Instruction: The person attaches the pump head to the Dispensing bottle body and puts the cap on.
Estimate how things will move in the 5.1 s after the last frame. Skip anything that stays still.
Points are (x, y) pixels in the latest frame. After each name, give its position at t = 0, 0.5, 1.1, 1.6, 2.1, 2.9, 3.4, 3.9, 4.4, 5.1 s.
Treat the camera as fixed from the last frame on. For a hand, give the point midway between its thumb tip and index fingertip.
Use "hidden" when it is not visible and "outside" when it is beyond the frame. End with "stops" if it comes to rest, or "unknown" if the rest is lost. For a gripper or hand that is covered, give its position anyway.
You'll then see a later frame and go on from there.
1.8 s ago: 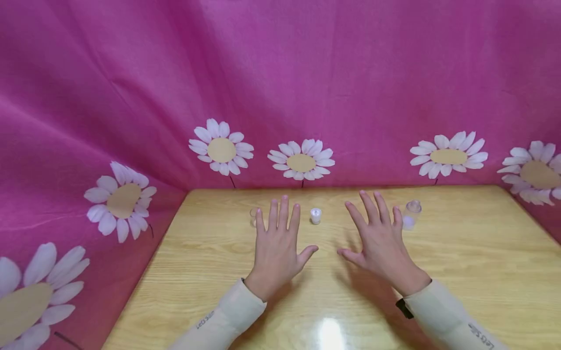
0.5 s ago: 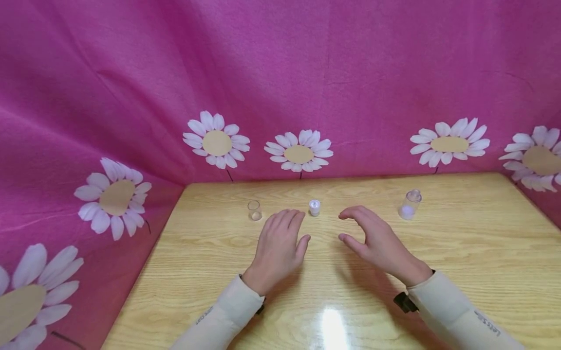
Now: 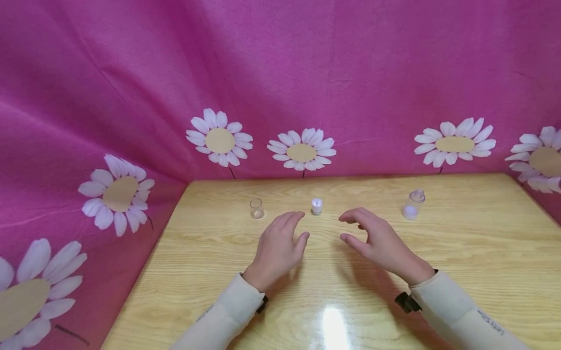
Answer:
clear plastic bottle body: (414, 204) (414, 204) (414, 204) (414, 204) (414, 204) (414, 204) (418, 200) (414, 198) (414, 199) (402, 201)
left hand: (308, 221) (303, 222) (298, 217) (301, 220) (301, 222) (304, 223) (308, 225) (304, 228) stops
right hand: (340, 225) (343, 227) (360, 218) (390, 208) (407, 212) (415, 208) (408, 197) (406, 203) (405, 202) (394, 203)

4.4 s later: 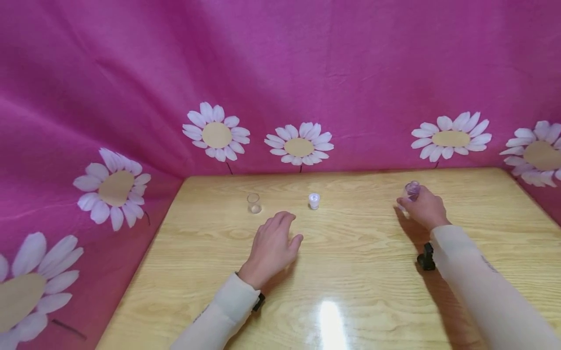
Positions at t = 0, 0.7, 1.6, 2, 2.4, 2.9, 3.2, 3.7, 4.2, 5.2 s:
clear plastic bottle body: (411, 193) (399, 195) (367, 201) (356, 205) (349, 207) stops
left hand: (300, 224) (298, 224) (298, 226) (297, 225) (297, 225) (298, 221) (299, 213) (300, 199) (310, 196) (319, 199)
right hand: (401, 196) (391, 198) (364, 203) (353, 205) (346, 206) stops

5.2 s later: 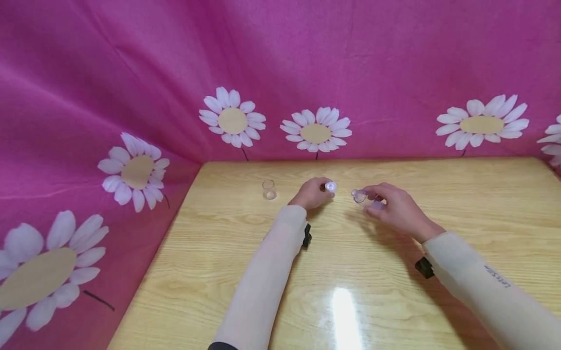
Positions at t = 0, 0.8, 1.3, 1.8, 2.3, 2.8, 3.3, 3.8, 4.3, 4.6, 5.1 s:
clear plastic bottle body: (366, 199) (368, 200) (364, 201) (358, 200) (352, 200) (355, 199) (352, 200) (347, 203) (344, 205) stops
white pump head: (330, 187) (329, 187) (324, 190) (319, 198) (306, 200) (304, 197) (309, 199) (314, 199) (320, 202) stops
left hand: (335, 188) (333, 187) (328, 191) (325, 199) (312, 199) (310, 196) (315, 197) (320, 198) (325, 200) (327, 203) (328, 204)
right hand: (364, 199) (364, 201) (361, 202) (356, 202) (350, 201) (353, 199) (350, 199) (345, 202) (340, 205) stops

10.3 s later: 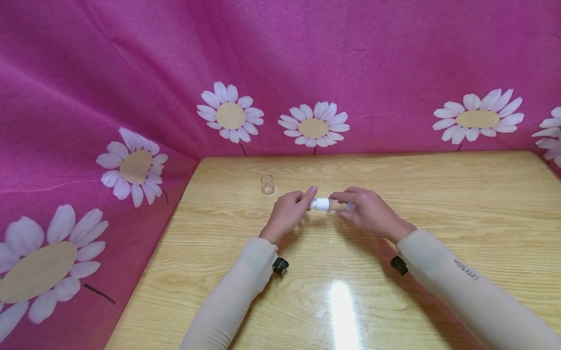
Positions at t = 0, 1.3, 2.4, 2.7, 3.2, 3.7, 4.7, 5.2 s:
clear plastic bottle body: (341, 206) (339, 209) (340, 211) (340, 210) (341, 209) (340, 208) (341, 200) (346, 195)
white pump head: (321, 204) (320, 207) (321, 210) (322, 210) (324, 208) (322, 206) (323, 195) (328, 187)
left hand: (316, 197) (321, 208) (319, 207) (320, 207) (321, 207) (322, 206) (312, 192) (310, 197)

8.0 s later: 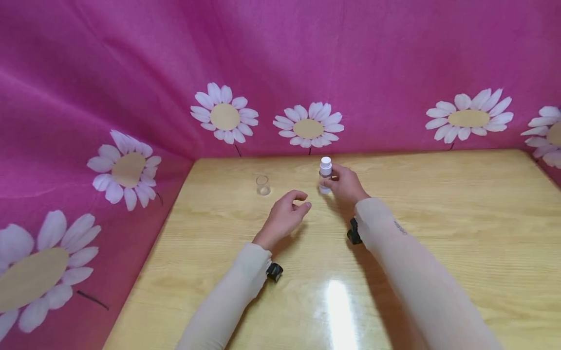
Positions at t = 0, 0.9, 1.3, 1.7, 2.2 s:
left hand: (311, 198) (280, 177) (270, 179) (268, 182) (272, 186)

